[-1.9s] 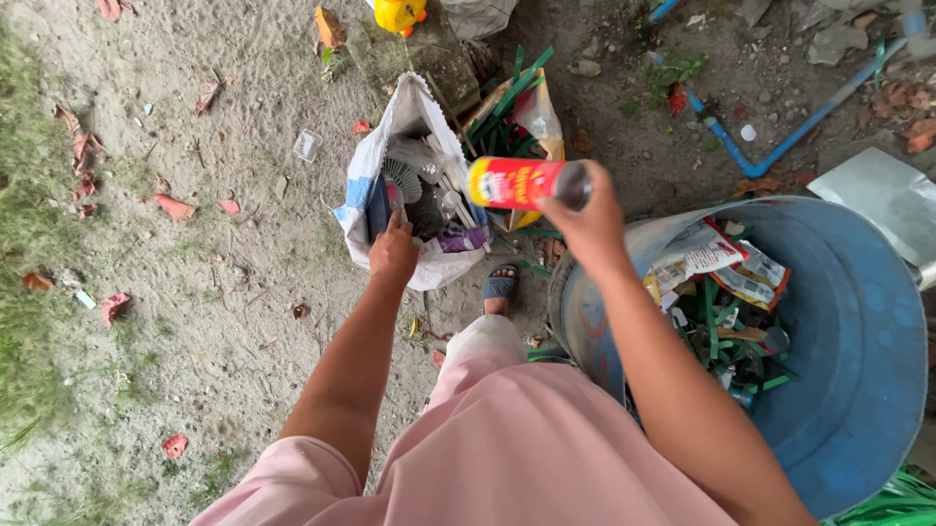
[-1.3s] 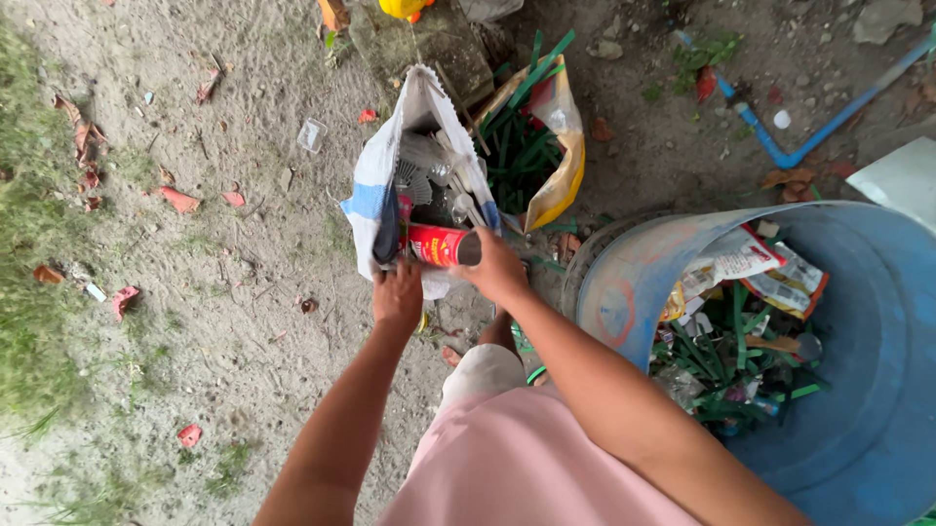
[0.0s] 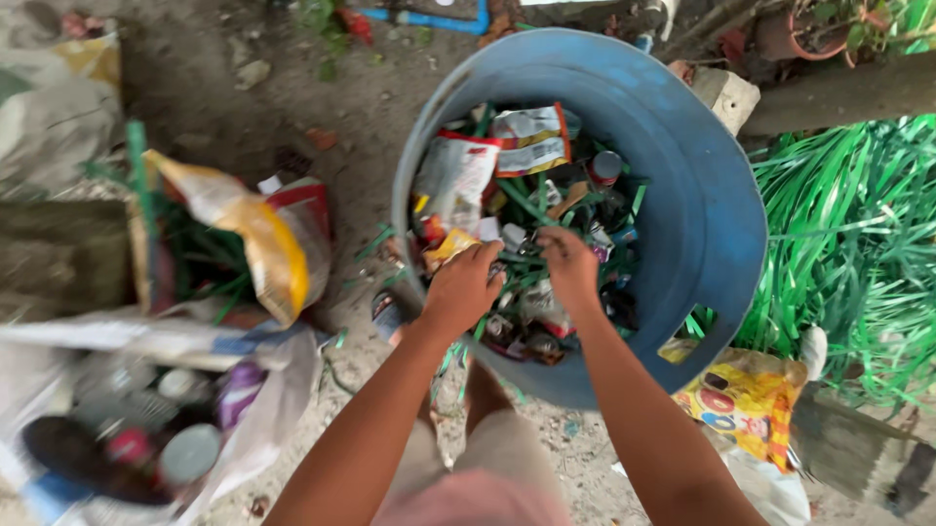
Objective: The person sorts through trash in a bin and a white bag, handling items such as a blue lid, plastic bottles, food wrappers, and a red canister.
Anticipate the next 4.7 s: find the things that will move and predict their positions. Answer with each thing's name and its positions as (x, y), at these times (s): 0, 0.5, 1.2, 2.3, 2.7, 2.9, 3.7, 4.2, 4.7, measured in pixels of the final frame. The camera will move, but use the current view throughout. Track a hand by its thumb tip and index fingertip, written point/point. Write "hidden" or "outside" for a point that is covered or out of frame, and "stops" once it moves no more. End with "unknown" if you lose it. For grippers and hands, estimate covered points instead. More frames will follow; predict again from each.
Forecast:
short red snack can: (605, 168) (605, 168) (620, 174) (218, 357) (50, 394) stops
white woven sack with blue stripe: (154, 416) (154, 416) (154, 416) (154, 416) (74, 442) (86, 427) (152, 431) stops
left hand: (503, 275)/(499, 244) (515, 231)/(511, 205) (510, 231)/(507, 207) (179, 437)/(148, 431) outside outside (415, 322)/(406, 296) (460, 312)/(458, 287) (461, 309)/(458, 292)
right hand: (549, 243)/(542, 229) (609, 180)/(613, 144) (620, 198)/(634, 165) (200, 408)/(195, 363) outside (30, 446)/(17, 418) (476, 293)/(475, 278) (516, 269)/(527, 234) (501, 268)/(522, 248)

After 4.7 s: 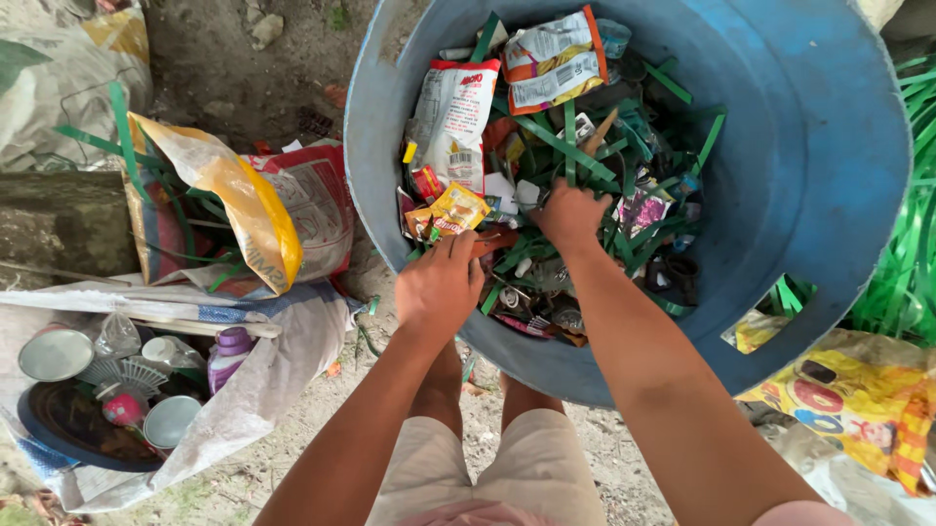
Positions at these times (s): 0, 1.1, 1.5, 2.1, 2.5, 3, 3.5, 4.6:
small round metallic piece: hidden (543, 261) (579, 332) (607, 355) (571, 247) (692, 308) (639, 317) (770, 451)
rusty metal scrap with wires: hidden (667, 281) (684, 303) (689, 291) (860, 289) (790, 345) outside (888, 467)
left hand: (475, 260)/(470, 236) (574, 288)/(539, 239) (607, 375)/(583, 290) (625, 387)/(632, 326) (585, 288)/(573, 233) (708, 352)/(701, 287) (652, 352)/(648, 302) (776, 502)/(805, 450)
right hand: (534, 216)/(560, 192) (661, 323)/(668, 286) (693, 317)/(688, 292) (792, 299)/(788, 264) outside (896, 385)/(906, 352) outside (780, 483)/(768, 445)

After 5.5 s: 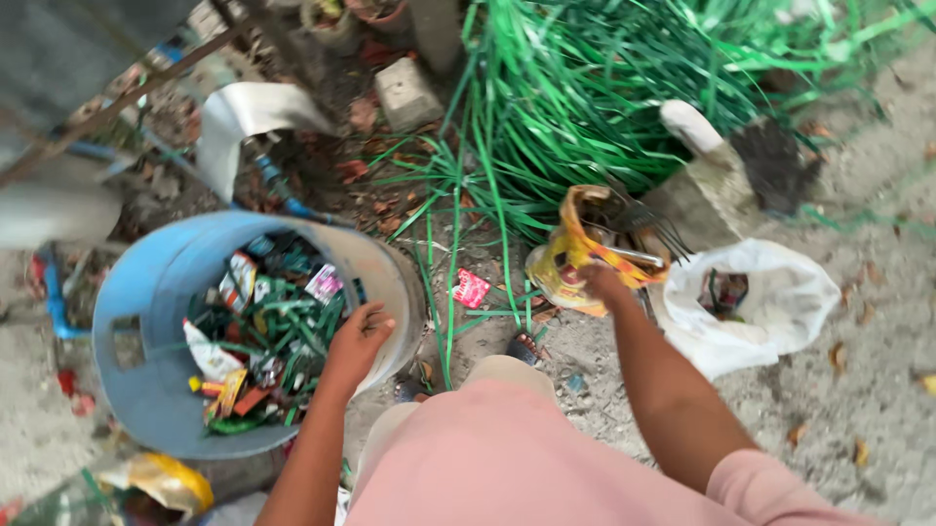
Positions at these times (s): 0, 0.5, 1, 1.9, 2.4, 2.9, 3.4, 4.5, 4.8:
bunch of green plastic straps: hidden hidden hidden hidden (357, 278) (330, 251) (225, 243) outside outside
left hand: (391, 325)/(381, 306) (363, 313)/(355, 292) (305, 369)/(287, 358) (287, 355)/(272, 354) (287, 358)/(274, 357) (289, 363)/(277, 363) (284, 304)/(256, 291) outside outside
right hand: (577, 272)/(575, 267) (425, 293)/(420, 288) (390, 298)/(392, 280) (359, 304)/(338, 284) (373, 299)/(369, 289) (332, 261)/(335, 252) (226, 269)/(222, 264) outside outside

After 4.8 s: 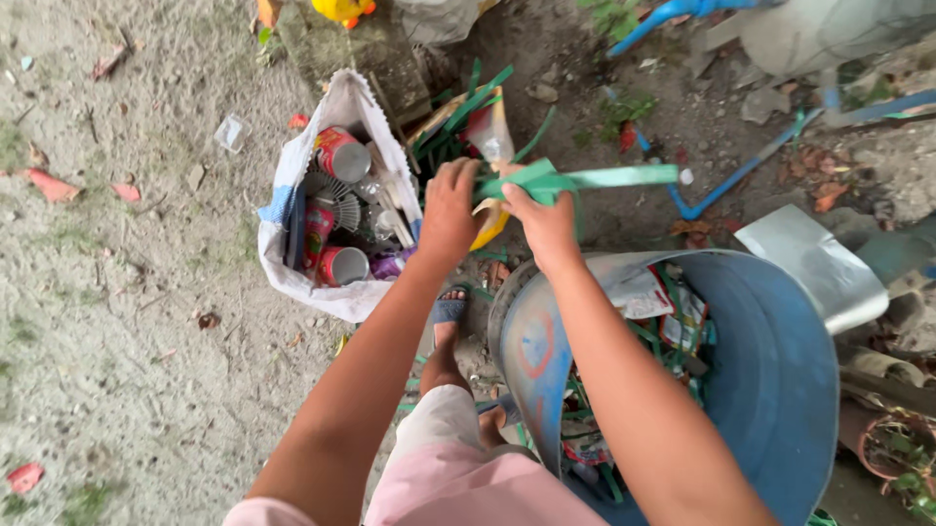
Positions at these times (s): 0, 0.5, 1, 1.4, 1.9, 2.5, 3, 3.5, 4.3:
green plastic strap pieces: hidden hidden hidden hidden (680, 348) (670, 354) (661, 339) (693, 379) (685, 466)
long green plastic strap: hidden hidden hidden hidden (689, 318) (686, 317) (684, 301) (734, 380) outside
left hand: (485, 213)/(477, 164) (524, 269)/(514, 227) (686, 388)/(706, 370) (678, 398)/(690, 379) (680, 406)/(689, 384) (681, 405)/(690, 384) (668, 402)/(674, 379) (668, 400)/(675, 377) (666, 473)/(663, 462)
right hand: (505, 190)/(508, 170) (569, 263)/(566, 249) (711, 400)/(703, 385) (700, 387)/(736, 377) (656, 361)/(675, 355) (657, 376)/(679, 362) (648, 348)/(655, 349) (687, 398)/(687, 396) (759, 521)/(762, 510)

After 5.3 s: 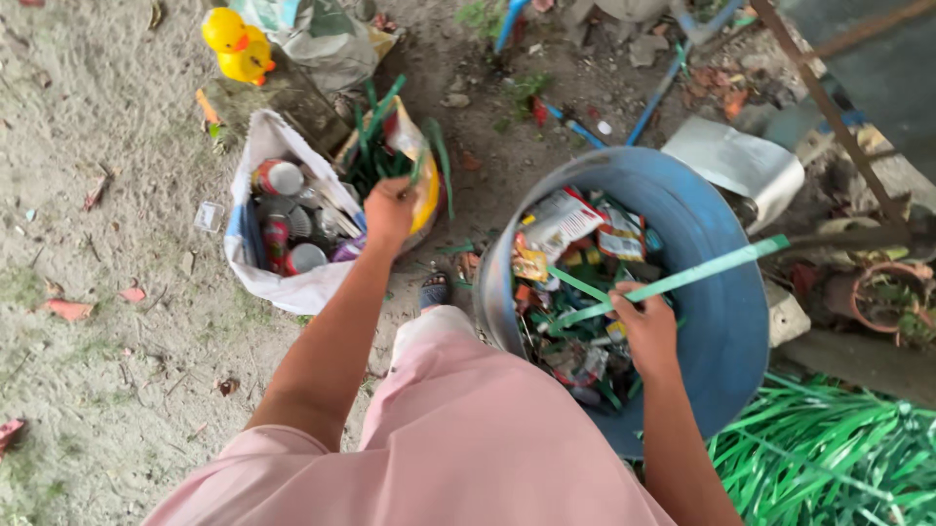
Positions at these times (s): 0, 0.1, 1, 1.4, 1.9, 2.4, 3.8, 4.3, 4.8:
green plastic strap pieces: (424, 158) (384, 140) hidden hidden hidden hidden hidden hidden hidden
long green plastic strap: (665, 283) (648, 281) (489, 168) (376, 89) hidden hidden hidden hidden hidden
crossed green plastic straps: hidden hidden hidden hidden hidden hidden (564, 301) (583, 287) (619, 279)
curled green plastic strap bunch: hidden hidden hidden hidden hidden hidden hidden (583, 326) (627, 317)
left hand: (419, 192)/(416, 179) (390, 172)/(387, 161) (442, 201)/(443, 199) (373, 150)/(370, 145) (493, 228)/(493, 221) (572, 290)/(571, 284) (554, 304)/(553, 302) (574, 289)/(575, 284) (603, 281)/(596, 284)
right hand: (616, 297)/(618, 287) (603, 290)/(606, 280) (481, 189)/(488, 168) (514, 212)/(517, 204) (626, 289)/(624, 284) (579, 342)/(578, 328) (551, 314)/(561, 322) (579, 324)/(582, 326) (636, 319)/(633, 317)

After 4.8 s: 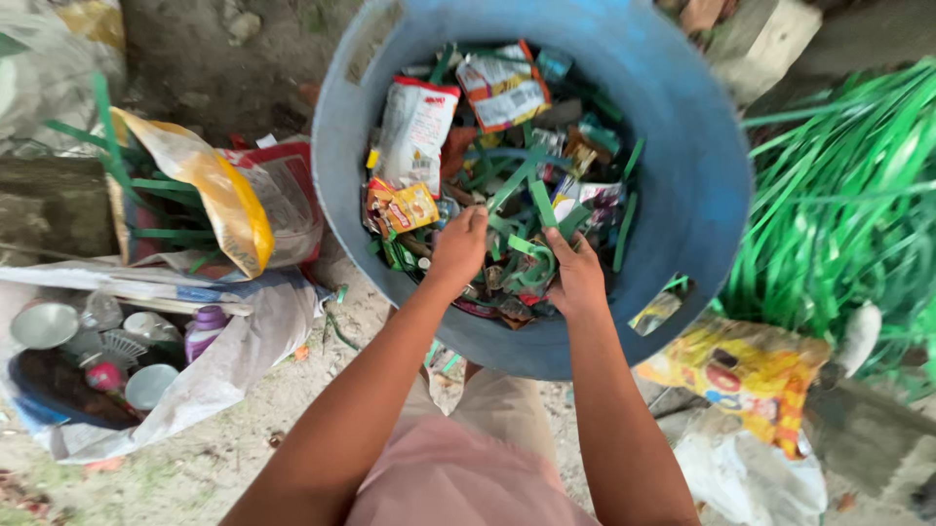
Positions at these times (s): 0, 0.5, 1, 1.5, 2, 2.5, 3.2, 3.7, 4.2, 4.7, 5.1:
crossed green plastic straps: (506, 193) (426, 239) outside outside outside outside hidden hidden hidden hidden hidden
curled green plastic strap bunch: (543, 237) (510, 272) (140, 277) outside hidden hidden hidden hidden hidden hidden hidden
left hand: (482, 213)/(483, 213) (400, 271)/(391, 258) outside outside outside outside (91, 325)/(109, 320) (186, 286)/(193, 272) (421, 284)/(421, 261) (477, 255)/(471, 235) (485, 222)/(482, 204)
right hand: (555, 234)/(552, 231) (525, 265)/(512, 268) (136, 263)/(143, 265) outside outside/(13, 308) outside (186, 338)/(216, 316) (284, 315)/(297, 298) (492, 285)/(493, 282) (512, 239)/(543, 246) (509, 255)/(535, 236)

